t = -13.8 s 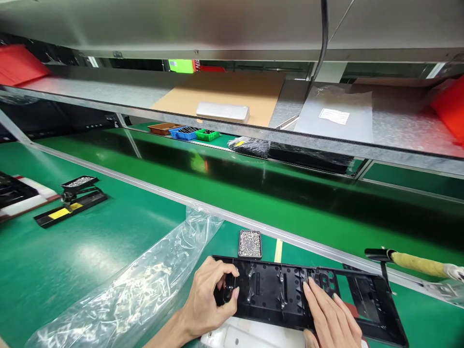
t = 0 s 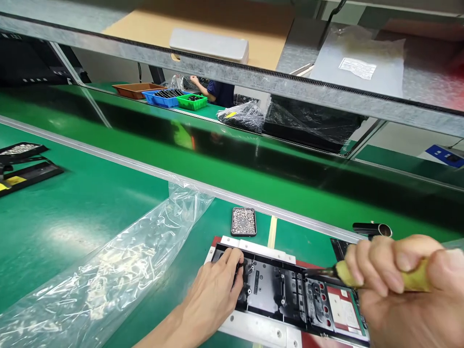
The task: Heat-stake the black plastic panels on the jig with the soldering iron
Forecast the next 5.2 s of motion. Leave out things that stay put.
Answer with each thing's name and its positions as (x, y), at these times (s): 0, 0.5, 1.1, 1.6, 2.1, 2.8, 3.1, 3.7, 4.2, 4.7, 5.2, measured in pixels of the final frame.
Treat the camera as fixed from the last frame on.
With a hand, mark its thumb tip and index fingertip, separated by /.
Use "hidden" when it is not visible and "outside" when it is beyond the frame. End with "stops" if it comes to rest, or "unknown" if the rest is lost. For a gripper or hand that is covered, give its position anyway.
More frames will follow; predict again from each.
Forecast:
yellow-handled soldering iron: (370, 276) (322, 272) (311, 270) (299, 270) (296, 267) (292, 266) (291, 266) stops
left hand: (234, 267)/(240, 267) (234, 269)/(239, 271) (232, 271)/(242, 271) (229, 280)/(239, 274) stops
right hand: (420, 244)/(402, 269) (340, 239)/(341, 277) (324, 241)/(325, 275) (309, 240)/(312, 277) (302, 237)/(312, 273) (299, 232)/(308, 269) (299, 233)/(307, 269) (297, 231)/(306, 267) stops

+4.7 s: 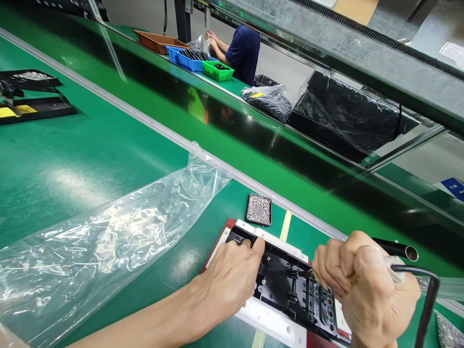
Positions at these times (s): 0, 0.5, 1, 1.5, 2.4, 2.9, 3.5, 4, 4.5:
yellow-handled soldering iron: (339, 273) (338, 273) (337, 273) (347, 277) (370, 286) (361, 286) (353, 287) (350, 290) (349, 289)
right hand: (360, 242)/(355, 281) (358, 241)/(355, 282) (357, 242)/(354, 283) (367, 249)/(366, 287) (410, 257)/(394, 295) (391, 260)/(380, 300) (380, 260)/(369, 302) (374, 265)/(364, 305) (373, 267)/(365, 308)

